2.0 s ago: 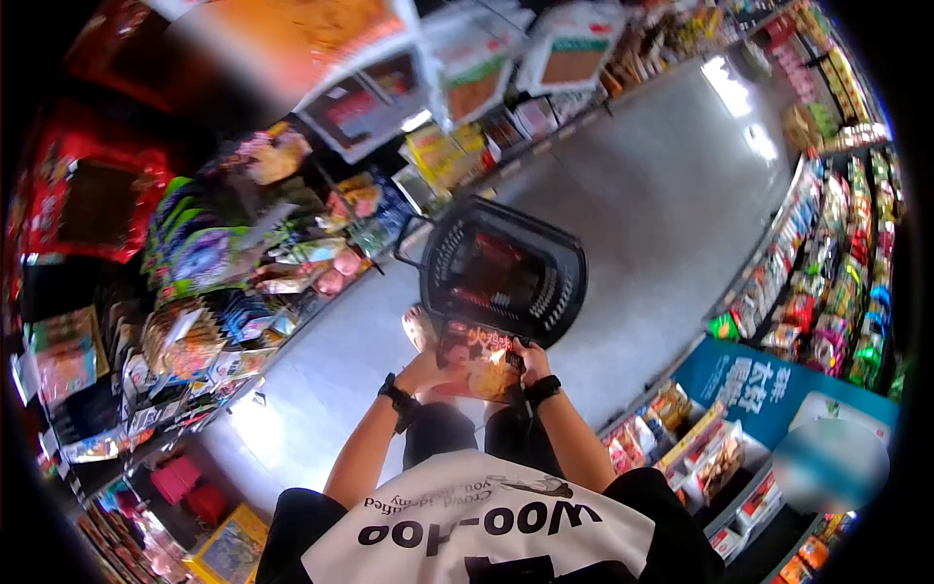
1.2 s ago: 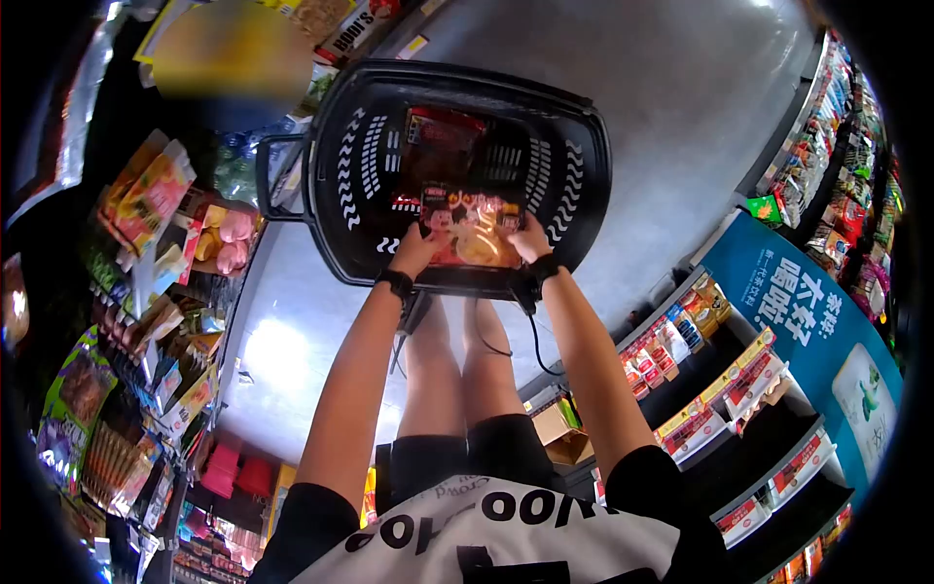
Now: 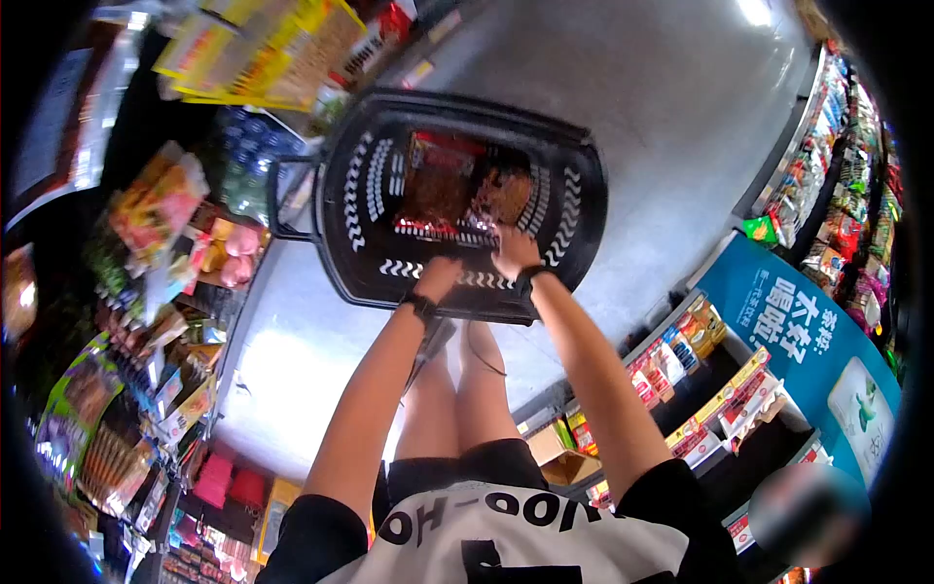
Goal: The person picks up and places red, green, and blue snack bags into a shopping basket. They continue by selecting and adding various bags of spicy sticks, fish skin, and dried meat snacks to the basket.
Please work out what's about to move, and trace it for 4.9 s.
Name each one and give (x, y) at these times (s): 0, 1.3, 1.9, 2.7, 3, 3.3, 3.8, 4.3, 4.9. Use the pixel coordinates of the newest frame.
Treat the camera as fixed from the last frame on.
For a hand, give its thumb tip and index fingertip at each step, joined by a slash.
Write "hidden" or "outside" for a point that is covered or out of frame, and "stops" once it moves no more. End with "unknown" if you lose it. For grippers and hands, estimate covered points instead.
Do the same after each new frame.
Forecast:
green fish skin bag: (76, 409) (76, 409) (69, 406) (91, 431) (123, 476) (170, 507) (395, 504) (508, 458) (445, 254)
left hand: (460, 260)/(455, 272) (259, 496)/(242, 487) (99, 473)/(93, 472) (85, 472)/(72, 451) (139, 516)/(113, 482) (206, 548)/(149, 509) outside/(304, 555) (484, 520)/(472, 480) (420, 274)/(400, 266)
right hand: (496, 248)/(500, 227) (236, 556)/(228, 534) unknown

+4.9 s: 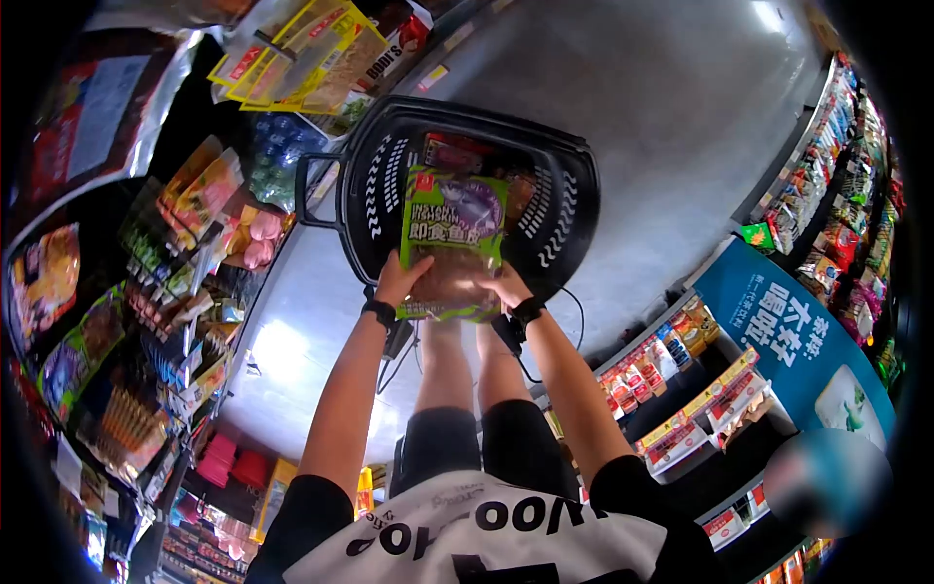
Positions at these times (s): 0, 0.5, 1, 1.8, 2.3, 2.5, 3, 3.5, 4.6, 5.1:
green fish skin bag: (452, 244) (442, 182) stops
white and orange spicy snack bag: hidden hidden hidden hidden hidden hidden hidden hidden (495, 489) (513, 278)
left hand: (430, 260)/(413, 253) (416, 208)/(400, 195) (414, 297)/(409, 290) (384, 434)/(385, 423) (232, 520)/(214, 508) unknown
right hand: (472, 279)/(477, 266) (443, 205)/(464, 200) (526, 250)/(532, 248) (605, 306)/(601, 302) outside/(132, 535) unknown

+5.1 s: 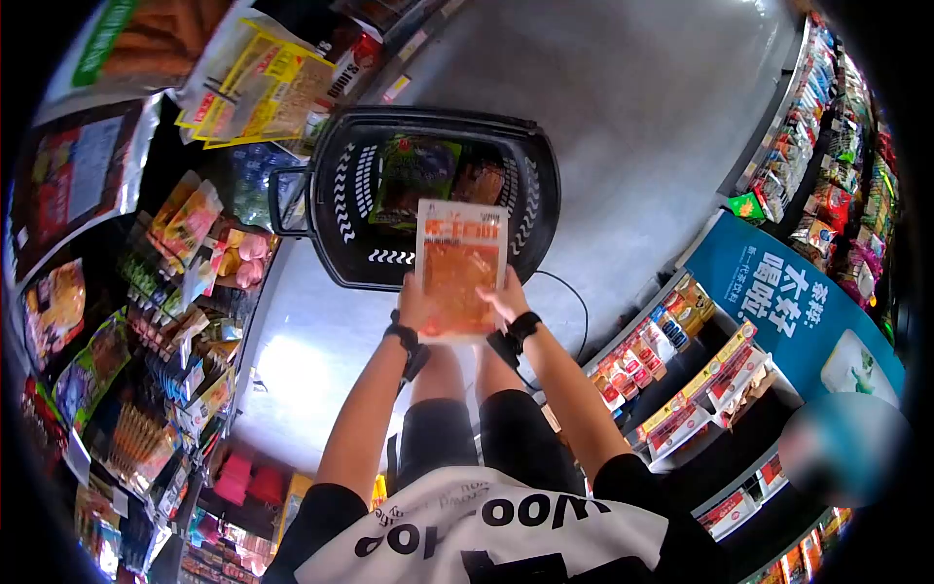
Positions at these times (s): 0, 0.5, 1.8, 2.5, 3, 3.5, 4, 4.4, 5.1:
white and orange spicy snack bag: (460, 270) (488, 194) (547, 148) stops
yellow snack bag: (274, 91) (274, 91) (274, 91) (274, 91) (274, 91) (274, 91) (274, 91) (265, 106) (417, 231)
left hand: (446, 288)/(421, 276) (444, 237)/(437, 232) (403, 403)/(405, 397) (347, 421)/(349, 415) (354, 410)/(358, 402) (302, 360)/(307, 353) (273, 243)/(251, 238) (245, 140)/(210, 140) (363, 190)/(363, 201)
right hand: (477, 288)/(490, 267) (490, 218)/(511, 201) (507, 302)/(499, 298) (575, 329)/(567, 322) (551, 324)/(546, 319) (474, 245)/(470, 240) (322, 110)/(329, 74) (283, 70)/(280, 53) (450, 246)/(439, 223)

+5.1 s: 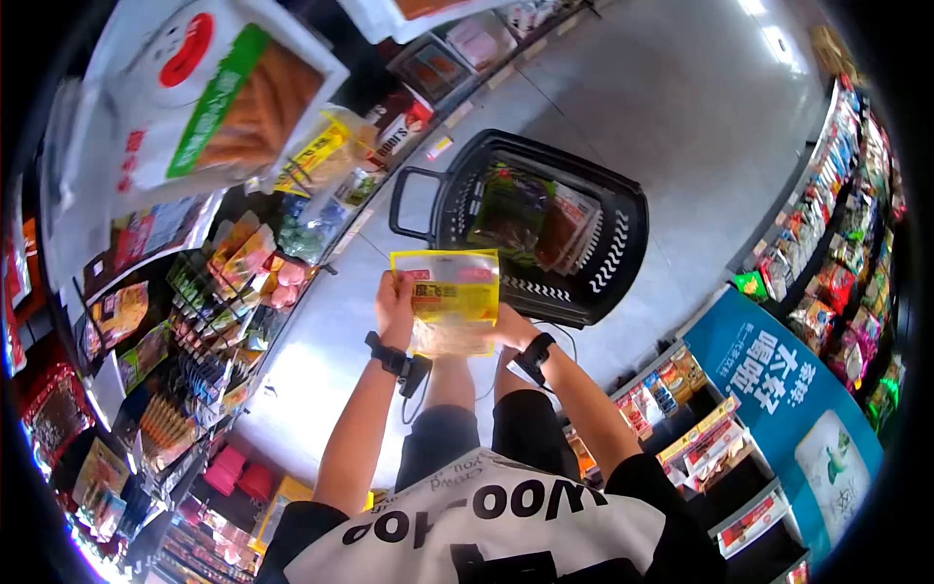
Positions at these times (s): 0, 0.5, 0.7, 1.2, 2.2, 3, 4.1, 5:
yellow snack bag: (445, 301) (530, 275) (517, 237) (499, 190) stops
gray-blue dried meat bag: (138, 232) (138, 232) (138, 232) (138, 232) (138, 232) (138, 232) (172, 245) (456, 347)
left hand: (409, 275)/(407, 283) (510, 292)/(496, 279) (501, 249)/(476, 234) (479, 312)/(474, 309) (436, 383)/(436, 373) (214, 287)/(194, 284) (118, 288)/(111, 276) (416, 403)/(397, 376)
right hand: (472, 327)/(465, 306) (536, 300)/(535, 282) (526, 247)/(533, 235) (551, 292)/(559, 294) (584, 293)/(573, 294) (166, 319)/(131, 251) (139, 224)/(157, 189) (530, 282)/(509, 288)

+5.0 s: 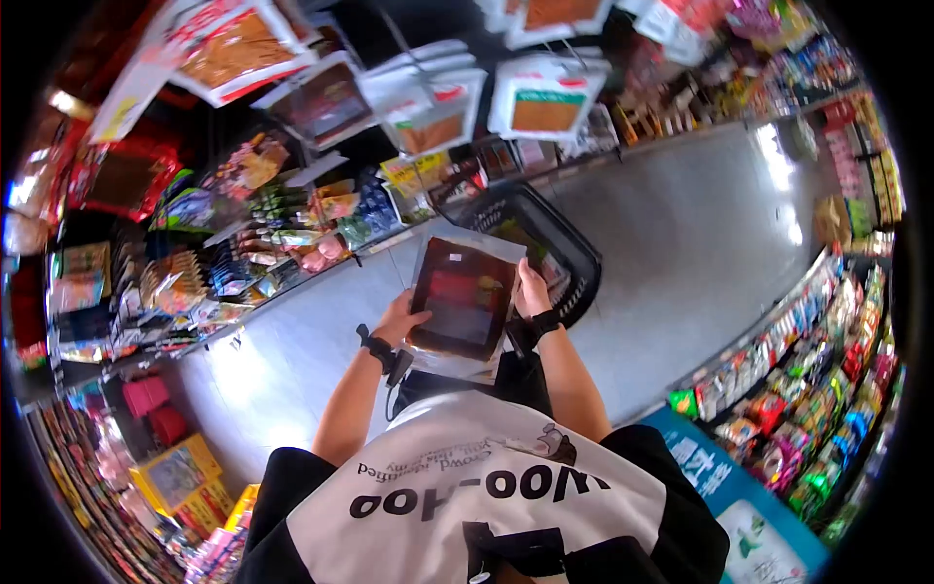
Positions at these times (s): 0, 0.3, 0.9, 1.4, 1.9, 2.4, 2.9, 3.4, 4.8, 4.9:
gray-blue dried meat bag: (463, 298) (484, 315) (529, 306) (551, 267) stops
white and green spicy stick bag: (432, 120) (432, 120) (432, 120) (432, 120) (432, 120) (432, 120) (429, 111) (434, 133) (529, 288) (528, 293)
left hand: (429, 315)/(423, 298) (467, 320)/(462, 306) (489, 316)/(484, 312) (496, 288)/(492, 285) (470, 293)/(467, 288) (424, 235)/(410, 227) (405, 124)/(367, 107) (392, 122)/(381, 120) (513, 246)/(520, 250) (516, 249)/(520, 256)
right hand: (520, 261)/(508, 265) (509, 346)/(516, 331) (529, 336)/(550, 327) (540, 306)/(561, 307) (538, 316)/(543, 312) (500, 231)/(504, 222) (461, 100)/(485, 61) (462, 98)/(467, 92) (552, 303)/(554, 292) (553, 304)/(554, 296)

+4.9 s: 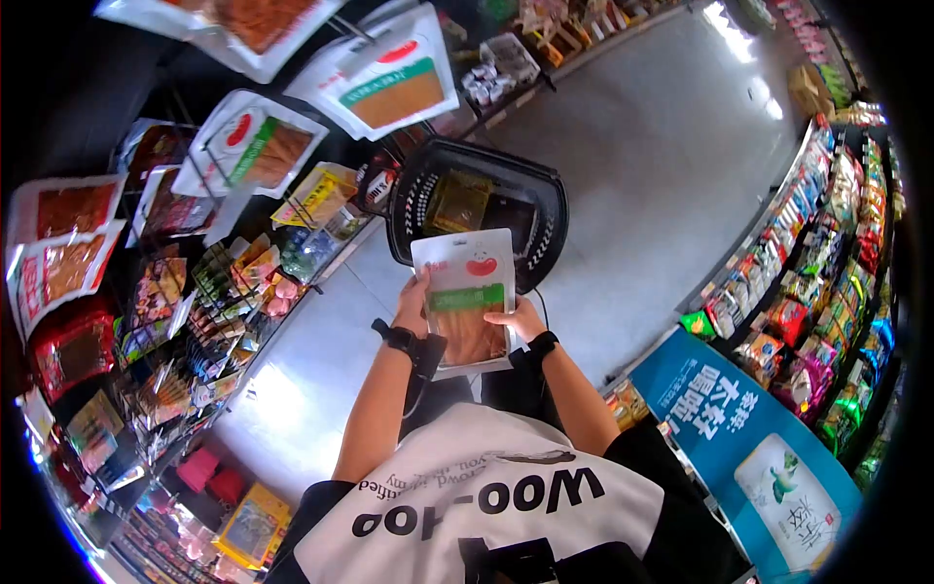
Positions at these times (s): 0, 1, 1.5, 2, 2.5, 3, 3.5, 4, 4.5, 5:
white and green spicy stick bag: (466, 299) (492, 256) (514, 215) (514, 215) (514, 215) (514, 215) (514, 215) (514, 215) (514, 215) hidden
left hand: (426, 268)/(437, 270) (474, 273)/(463, 261) (487, 244)/(470, 235) (420, 243)/(408, 239) (416, 251)/(408, 248) (357, 295)/(359, 298) (384, 324)/(384, 322) (375, 356)/(375, 355) (385, 355)/(385, 355) (362, 275)/(349, 260)
right hand: (487, 317)/(489, 301) (501, 271)/(517, 262) (528, 255)/(542, 240) (512, 268)/(515, 265) (488, 255)/(491, 253) (550, 292)/(545, 290) (576, 304)/(568, 300) (583, 314)/(575, 309) (569, 307)/(566, 300) (508, 154)/(504, 141)

